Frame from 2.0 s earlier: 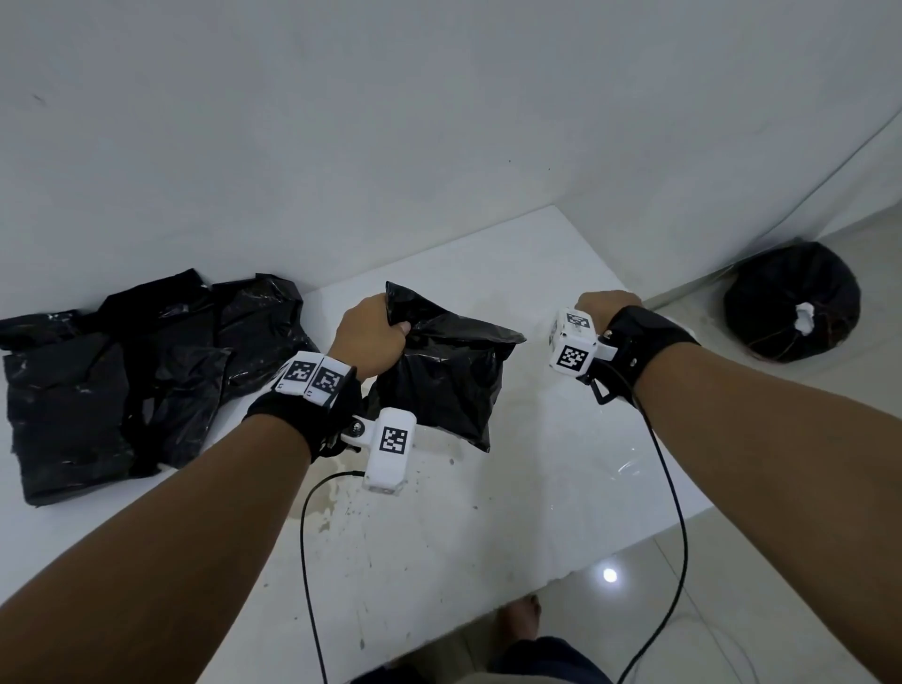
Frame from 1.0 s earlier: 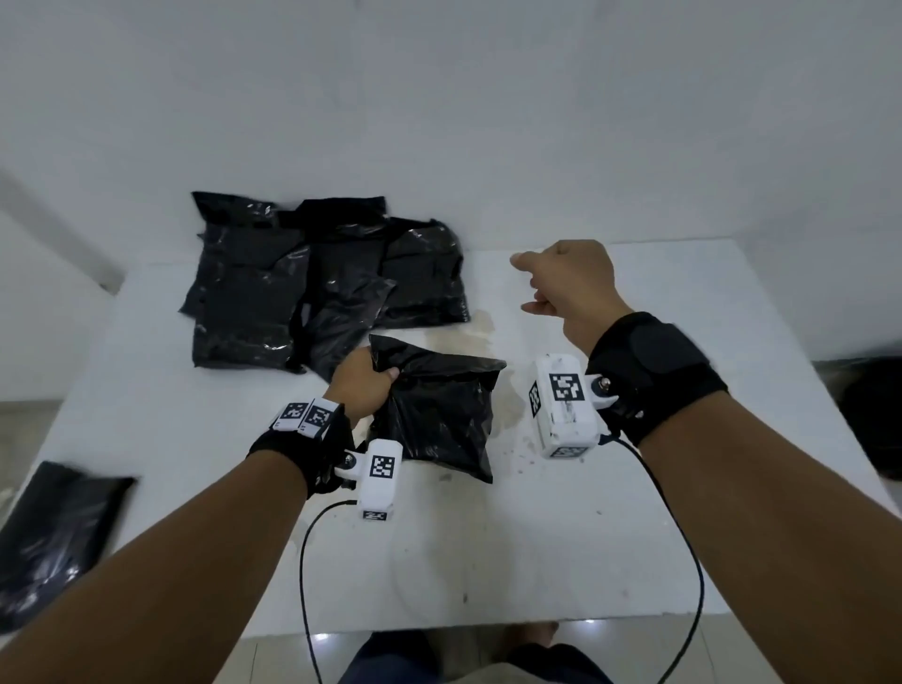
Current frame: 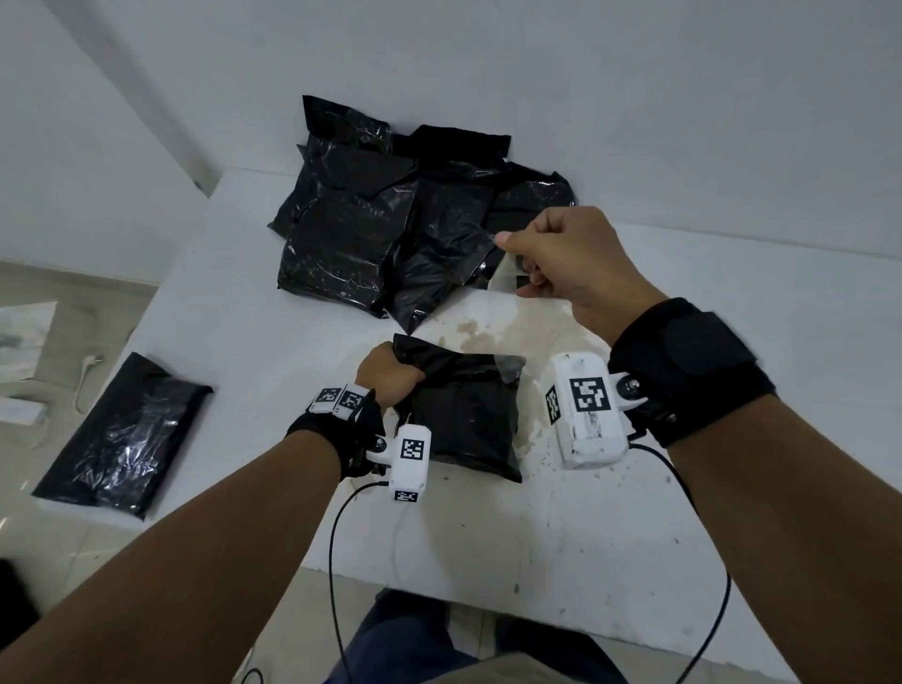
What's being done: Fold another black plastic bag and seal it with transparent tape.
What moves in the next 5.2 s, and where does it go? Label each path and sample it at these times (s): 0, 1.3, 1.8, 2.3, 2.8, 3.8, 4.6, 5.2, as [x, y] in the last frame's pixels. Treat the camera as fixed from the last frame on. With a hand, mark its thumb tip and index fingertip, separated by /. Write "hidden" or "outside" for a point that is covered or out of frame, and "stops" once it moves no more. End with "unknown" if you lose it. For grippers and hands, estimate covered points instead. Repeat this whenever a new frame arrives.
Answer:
small black plastic bag: [461, 406] [448, 429] [448, 429] [448, 429] [448, 429] [448, 429] [429, 422] [410, 424]
strip of transparent tape: [505, 274] [448, 354] [436, 390] [440, 419] [445, 376] [448, 377] [408, 357] [403, 348]
left hand: [430, 374]/[416, 363] [429, 343]/[413, 357] [417, 385]/[422, 377] [432, 402]/[427, 411] [416, 356]/[404, 368] [393, 392]/[377, 363] [396, 341]/[386, 343] [395, 352]/[380, 353]
right hand: [498, 233]/[521, 248] [460, 332]/[493, 330] [449, 376]/[473, 378] [455, 408]/[481, 413] [486, 323]/[495, 355] [502, 377]/[524, 391] [426, 389]/[443, 374] [404, 355]/[419, 339]

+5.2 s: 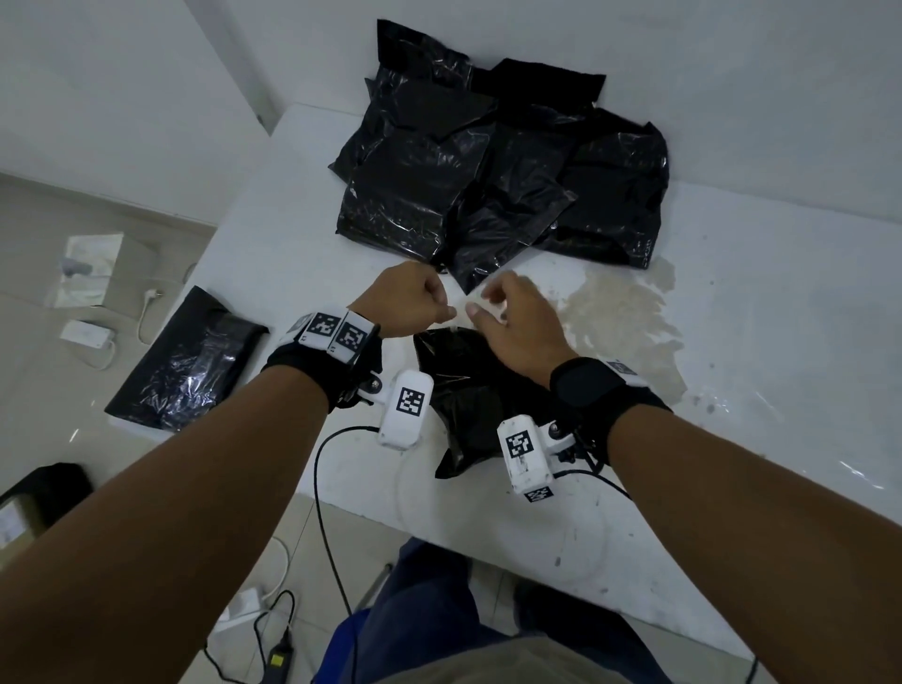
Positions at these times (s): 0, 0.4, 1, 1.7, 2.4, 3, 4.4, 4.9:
small black plastic bag: [472, 395] [472, 395] [472, 395] [472, 395] [472, 395] [468, 364] [496, 375] [508, 374]
strip of transparent tape: [464, 306] [429, 309] [421, 291] [433, 277] [423, 276] [474, 228] [587, 236] [641, 231]
left hand: [454, 310]/[440, 309] [430, 320]/[427, 312] [412, 304]/[411, 288] [417, 264]/[429, 271] [413, 269]/[428, 271] [439, 306]/[426, 313] [435, 332]/[444, 314] [440, 329]/[456, 324]
right hand: [465, 314]/[481, 299] [435, 326]/[433, 313] [436, 324]/[444, 255] [433, 300]/[441, 263] [437, 282]/[442, 282] [486, 233]/[492, 246] [611, 248]/[606, 254] [658, 248]/[652, 248]

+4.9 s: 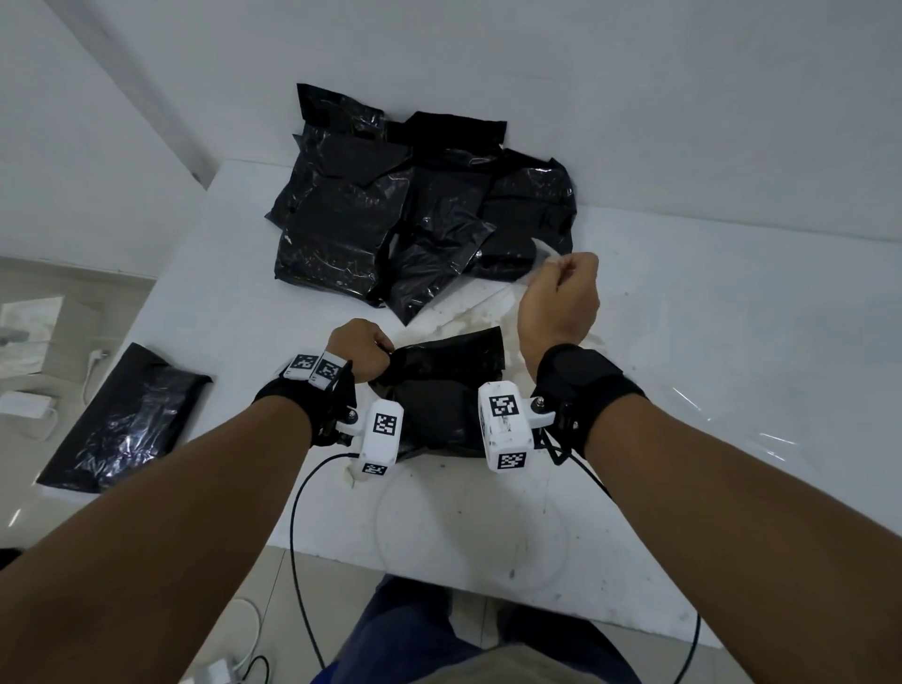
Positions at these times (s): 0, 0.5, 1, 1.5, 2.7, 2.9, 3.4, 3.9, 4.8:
small black plastic bag: [443, 395] [448, 397] [450, 389] [462, 387] stops
strip of transparent tape: [544, 254] [556, 248] [574, 234] [605, 180] [562, 211] [562, 203] [525, 180] [497, 206] [414, 230]
left hand: [381, 359]/[397, 353] [402, 371]/[401, 360] [399, 369]/[404, 366] [447, 358]/[435, 319] [402, 363]/[396, 336] [416, 302]/[394, 294] [557, 129]/[526, 194] [481, 160]/[476, 178] [347, 147]/[346, 165]
right hand: [561, 267]/[556, 268] [575, 262]/[568, 263] [582, 246]/[578, 254] [606, 193]/[603, 213] [570, 220]/[572, 231] [566, 220]/[570, 232] [526, 188]/[532, 205] [527, 191]/[539, 193] [477, 280]/[487, 290]

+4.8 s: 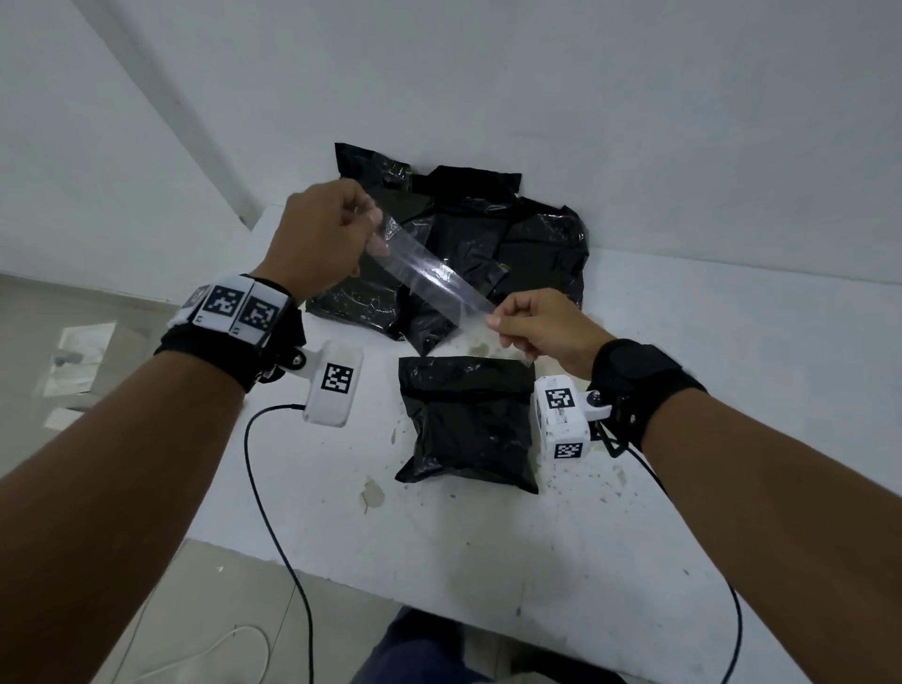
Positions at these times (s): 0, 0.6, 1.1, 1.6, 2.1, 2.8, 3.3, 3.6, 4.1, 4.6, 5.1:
strip of transparent tape: [430, 275] [460, 339] [467, 372] [466, 376] [465, 377] [466, 386] [467, 392] [469, 390] [474, 392] [474, 391] [438, 389]
left hand: [374, 204]/[372, 219] [386, 324]/[391, 333] [395, 357]/[394, 371] [397, 365]/[395, 385] [391, 366]/[396, 384] [393, 375]/[397, 397] [395, 384]/[396, 402] [402, 382]/[400, 400] [421, 391]/[409, 404] [423, 387]/[408, 395] [428, 388]/[404, 383]
right hand: [487, 320]/[497, 330] [531, 352]/[539, 360] [539, 375]/[546, 382] [534, 374]/[545, 382] [538, 376]/[549, 385] [537, 387]/[545, 399] [536, 392]/[544, 404] [548, 400]/[546, 407] [548, 400]/[551, 407] [512, 334]/[526, 330] [455, 382]/[462, 362]

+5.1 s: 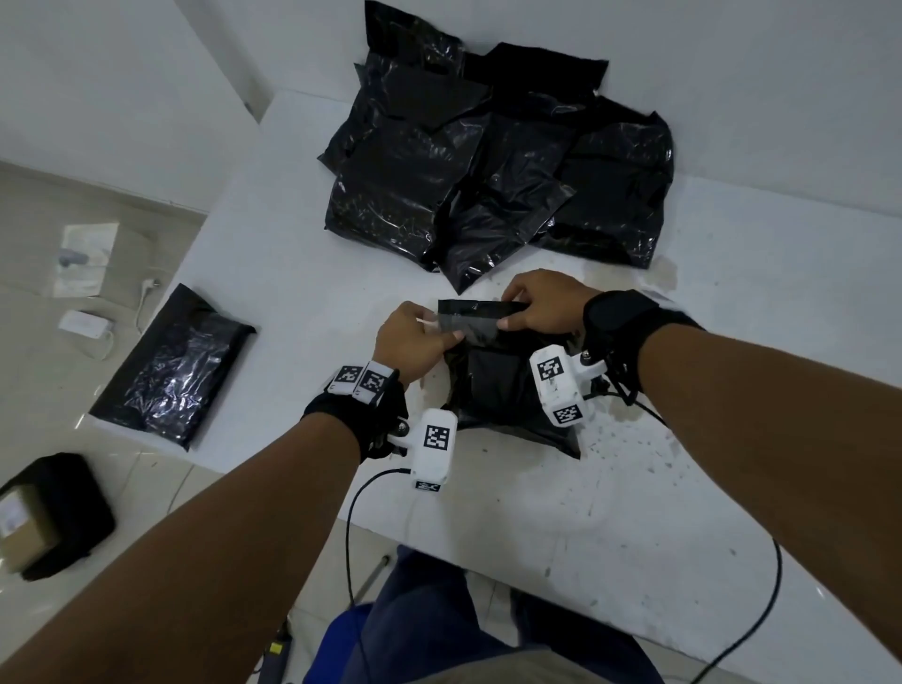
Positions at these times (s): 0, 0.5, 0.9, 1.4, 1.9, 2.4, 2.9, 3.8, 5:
small black plastic bag: [500, 375] [510, 377] [510, 383] [498, 383] [498, 383] [512, 385] [539, 389] [569, 396] [577, 386]
left hand: [466, 329]/[438, 320] [472, 322]/[475, 321] [460, 302]/[472, 318] [455, 311]/[447, 315] [467, 315]/[458, 307] [462, 303]/[466, 309] [498, 316]/[506, 306] [588, 358]/[576, 341] [590, 330]/[589, 333]
right hand: [497, 323]/[504, 300] [486, 330]/[491, 298] [480, 324]/[490, 315] [475, 322]/[484, 314] [478, 324]/[486, 316] [497, 337]/[507, 328] [554, 353]/[568, 341] [599, 362]/[610, 361] [618, 319]/[635, 323]

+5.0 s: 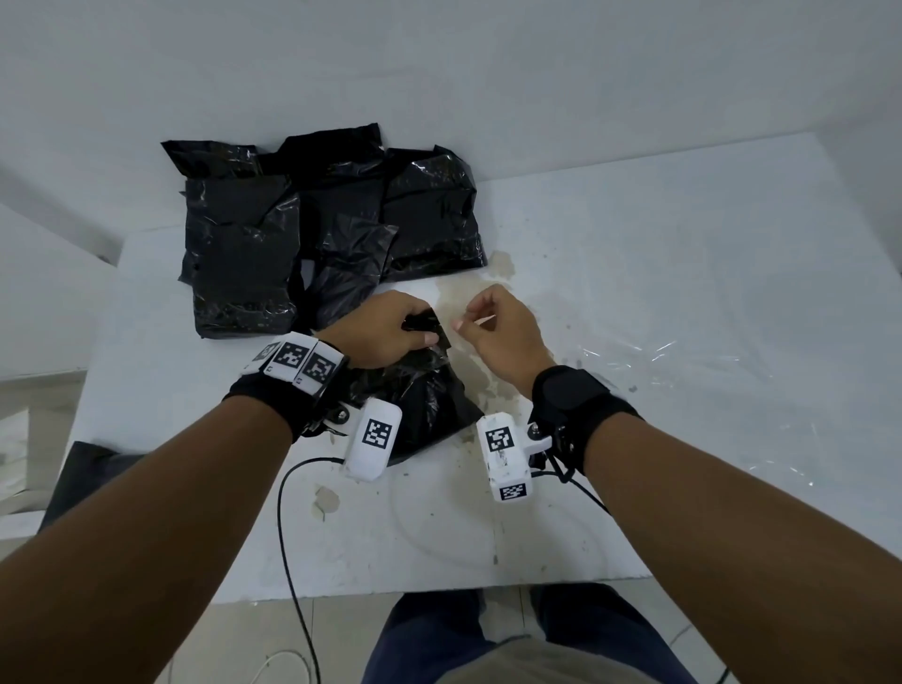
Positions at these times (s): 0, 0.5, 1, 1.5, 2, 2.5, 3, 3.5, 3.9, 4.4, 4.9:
small black plastic bag: [420, 386] [418, 386] [414, 387] [420, 388] [417, 386] [414, 386] [395, 375] [395, 374] [390, 367] [400, 363] [417, 370]
left hand: [435, 336]/[435, 339] [429, 330]/[430, 328] [427, 332]/[428, 327] [434, 333]/[434, 315] [429, 332]/[426, 323] [432, 333]/[425, 325] [370, 357]/[353, 347] [365, 351]/[353, 348] [366, 343]/[333, 320] [360, 342]/[323, 313] [345, 368]/[328, 338]
right hand: [455, 318]/[470, 315] [436, 341]/[447, 327] [431, 341]/[436, 334] [438, 338]/[434, 335] [441, 341]/[439, 339] [434, 344]/[444, 350] [433, 335]/[441, 350] [435, 340]/[446, 344] [395, 351]/[439, 318] [440, 340]/[442, 324] [454, 339]/[452, 326]

